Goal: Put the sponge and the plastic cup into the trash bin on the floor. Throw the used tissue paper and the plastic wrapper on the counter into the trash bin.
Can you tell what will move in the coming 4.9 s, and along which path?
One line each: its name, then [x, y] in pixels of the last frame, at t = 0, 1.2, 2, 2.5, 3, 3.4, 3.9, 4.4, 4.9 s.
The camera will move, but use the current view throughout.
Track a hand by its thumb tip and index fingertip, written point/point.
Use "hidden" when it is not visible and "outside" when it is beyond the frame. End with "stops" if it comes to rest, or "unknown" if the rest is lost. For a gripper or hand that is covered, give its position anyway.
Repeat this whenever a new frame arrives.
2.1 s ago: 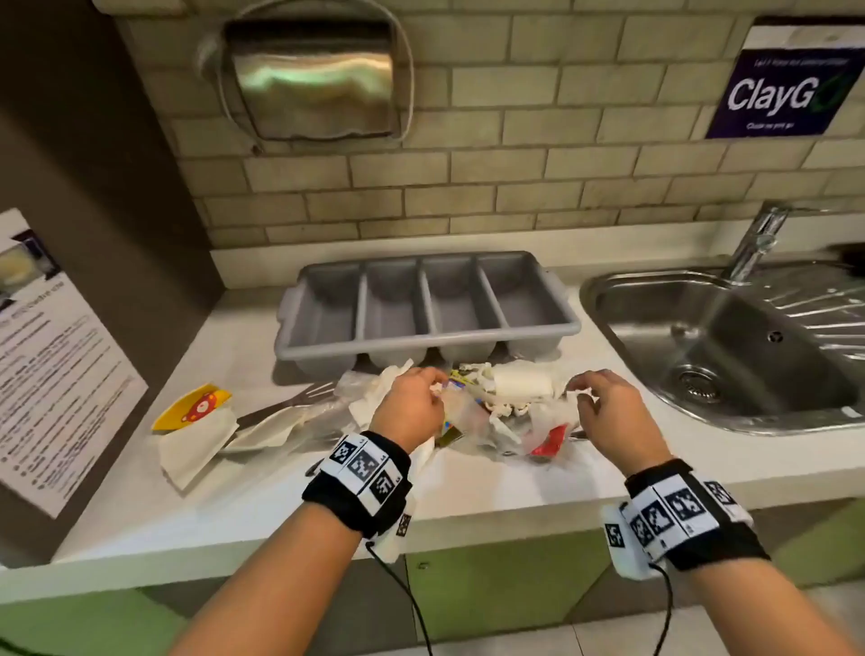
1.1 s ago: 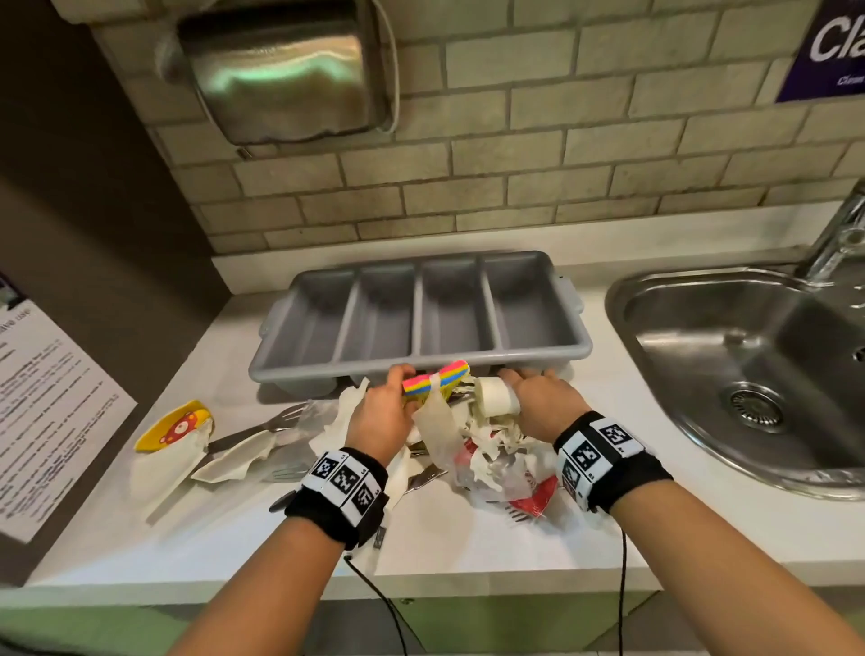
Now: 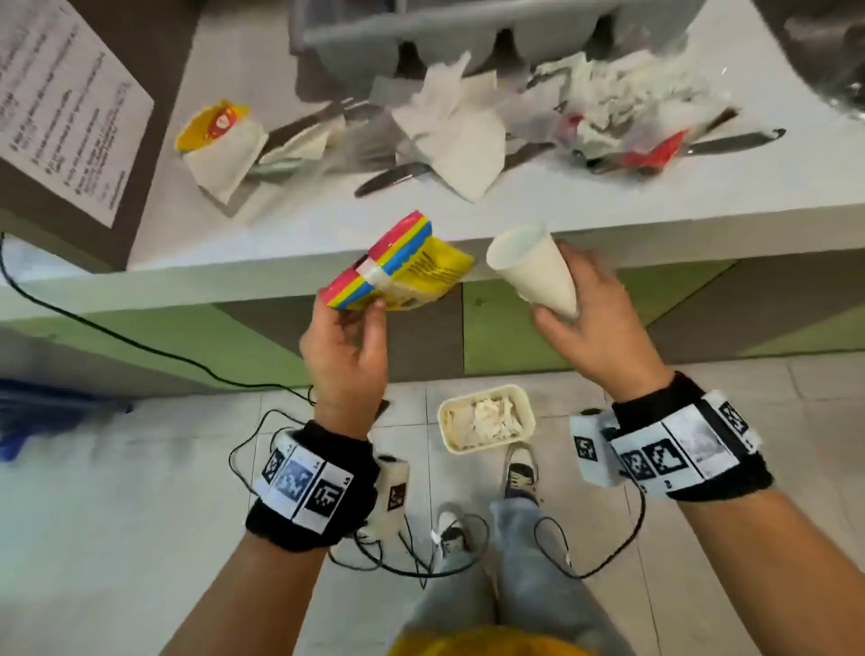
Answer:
rainbow sponge pack: [396, 269] [475, 423] [476, 411] stops
white plastic cup: [534, 269] [505, 427] stops
crumpled white tissue: [615, 95] [615, 95] [615, 95] [615, 95] [651, 80] [648, 95] [623, 60] outside [531, 4]
clear plastic wrapper with red print: [635, 143] [635, 143] [635, 143] [635, 143] [635, 143] [644, 141] [622, 134] [655, 89] [703, 55]
left hand: [376, 313]/[364, 290] [464, 430]/[464, 414] [503, 336]/[515, 322] [542, 168]/[544, 136] [634, 101]/[636, 57] [596, 117]/[628, 98] [587, 55]/[610, 42] outside outside
right hand: [531, 321]/[538, 259] [517, 437]/[512, 413] [553, 371]/[545, 351] [696, 226]/[704, 185] [667, 182]/[662, 100] [665, 154]/[648, 145] [690, 139]/[670, 130] [726, 107]/[700, 96] [776, 88]/[749, 68]

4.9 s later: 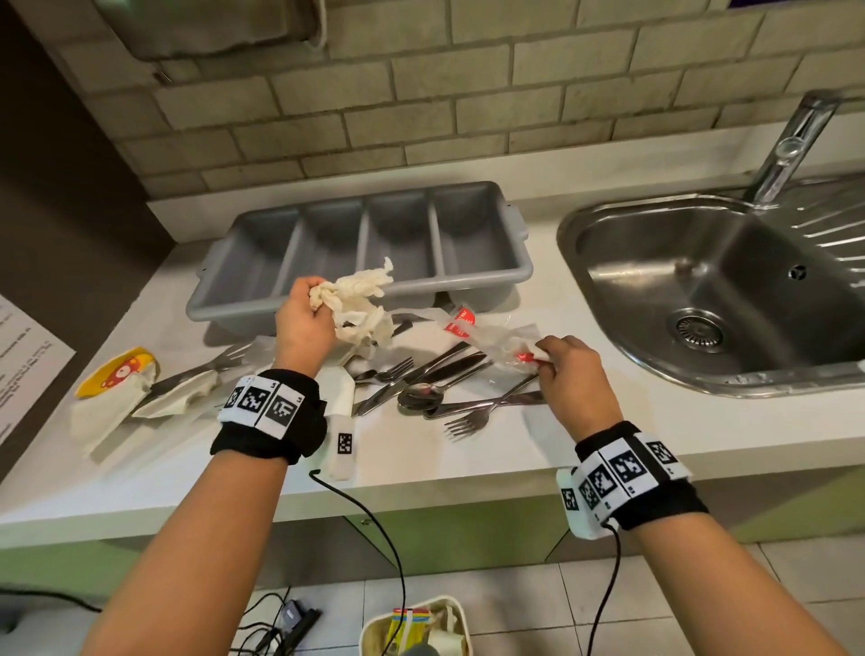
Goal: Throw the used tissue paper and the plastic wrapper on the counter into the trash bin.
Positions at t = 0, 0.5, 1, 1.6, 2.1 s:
crumpled white tissue: [354, 303] [404, 341] [449, 335] [444, 311] [319, 276]
clear plastic wrapper with red print: [489, 338] [470, 351] [469, 361] [457, 352] [408, 310]
left hand: [321, 305]/[328, 286] [388, 342]/[387, 332] [462, 365]/[435, 358] [445, 329]/[441, 335] [328, 258]/[329, 269]
right hand: [550, 363]/[533, 343] [539, 376]/[525, 366] [518, 375]/[497, 367] [525, 379]/[504, 369] [540, 363]/[516, 339]

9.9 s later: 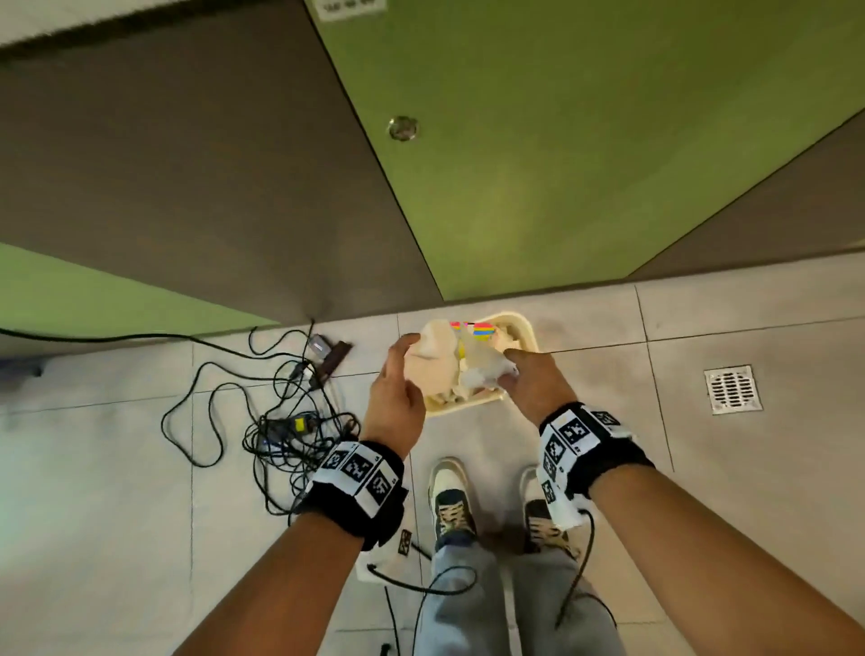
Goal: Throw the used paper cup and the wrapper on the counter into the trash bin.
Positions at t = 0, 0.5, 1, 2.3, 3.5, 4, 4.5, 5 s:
flattened white paper cup: [432, 358] [458, 371] [454, 370] stops
left hand: [402, 390]/[413, 336] [437, 365]/[460, 337] [450, 396]/[467, 378] unknown
right hand: [501, 377]/[499, 364] [487, 360]/[488, 349] [485, 381]/[480, 380] unknown

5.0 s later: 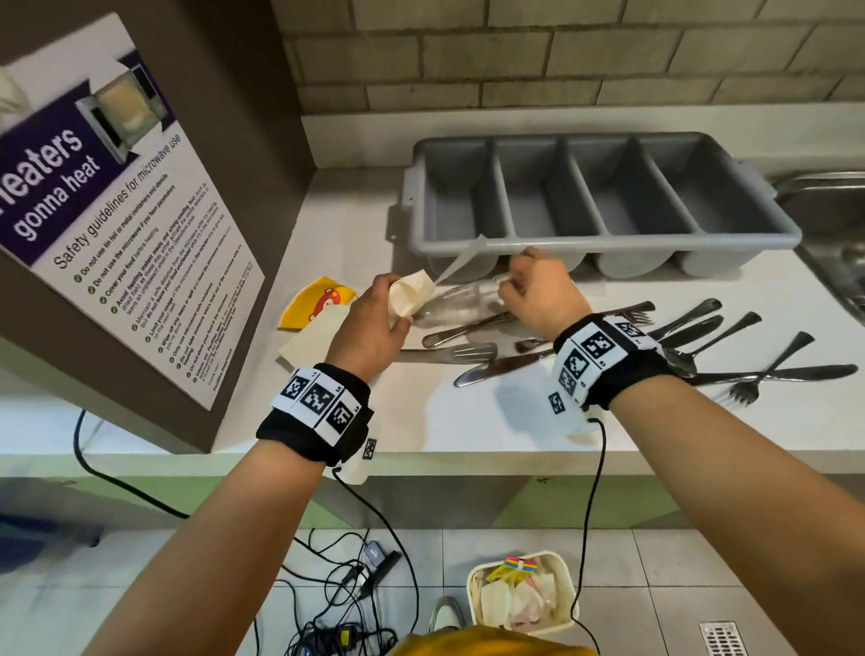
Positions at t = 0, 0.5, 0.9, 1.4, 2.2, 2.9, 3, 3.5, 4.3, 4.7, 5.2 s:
crushed cream paper cup: [411, 293] [419, 297] [416, 298] [420, 303] [564, 290] [609, 557] [579, 552] [523, 574] [498, 589] [507, 604] [507, 604]
white paper scrap with clear plastic film: [484, 298] [533, 300] [533, 301] [529, 295] [653, 307] [654, 555] [622, 559] [548, 596] [531, 576] [537, 583] [537, 583]
left hand: [409, 316]/[399, 279] [417, 318]/[408, 284] [414, 319]/[407, 284] [417, 324]/[411, 291] [524, 325]/[524, 262] [586, 575]/[575, 539] [560, 570]/[555, 546] [515, 580]/[514, 574] [520, 599]/[513, 581] [513, 606]/[506, 591] [573, 593]/[569, 579]
right hand: [510, 278]/[506, 280] [572, 280]/[549, 257] [563, 296]/[546, 294] [552, 321]/[549, 307] [688, 330]/[685, 313] [683, 579]/[676, 554] [642, 580]/[636, 564] [555, 602]/[551, 589] [532, 594]/[533, 581] [546, 627]/[544, 605] [601, 627]/[589, 606]

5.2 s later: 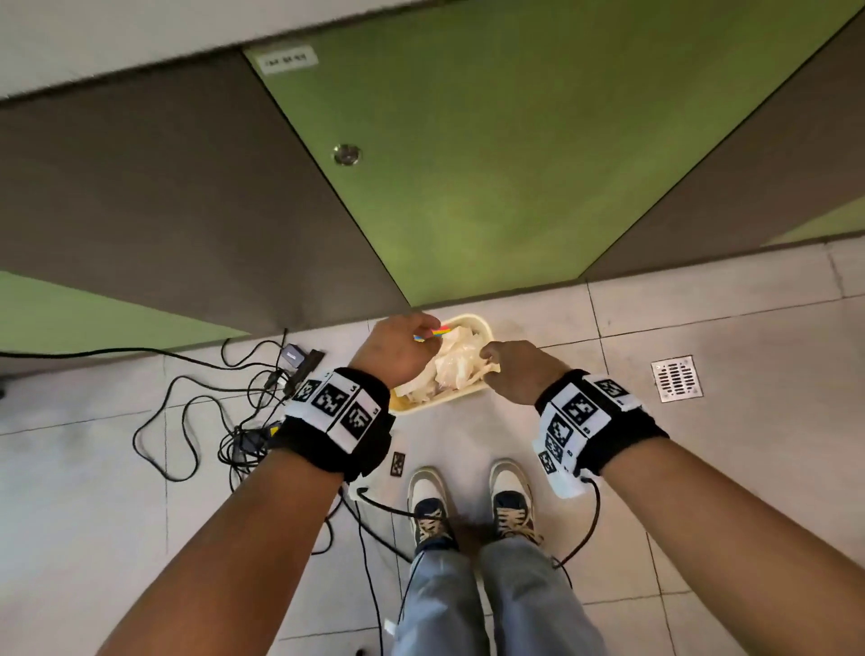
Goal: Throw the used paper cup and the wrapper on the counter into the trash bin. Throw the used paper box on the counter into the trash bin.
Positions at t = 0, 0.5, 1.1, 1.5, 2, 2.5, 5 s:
yellow paper box with red bear print: outside outside outside outside outside outside [400, 364]
right hand: [488, 373]/[480, 353] [294, 58]/[270, 37] unknown

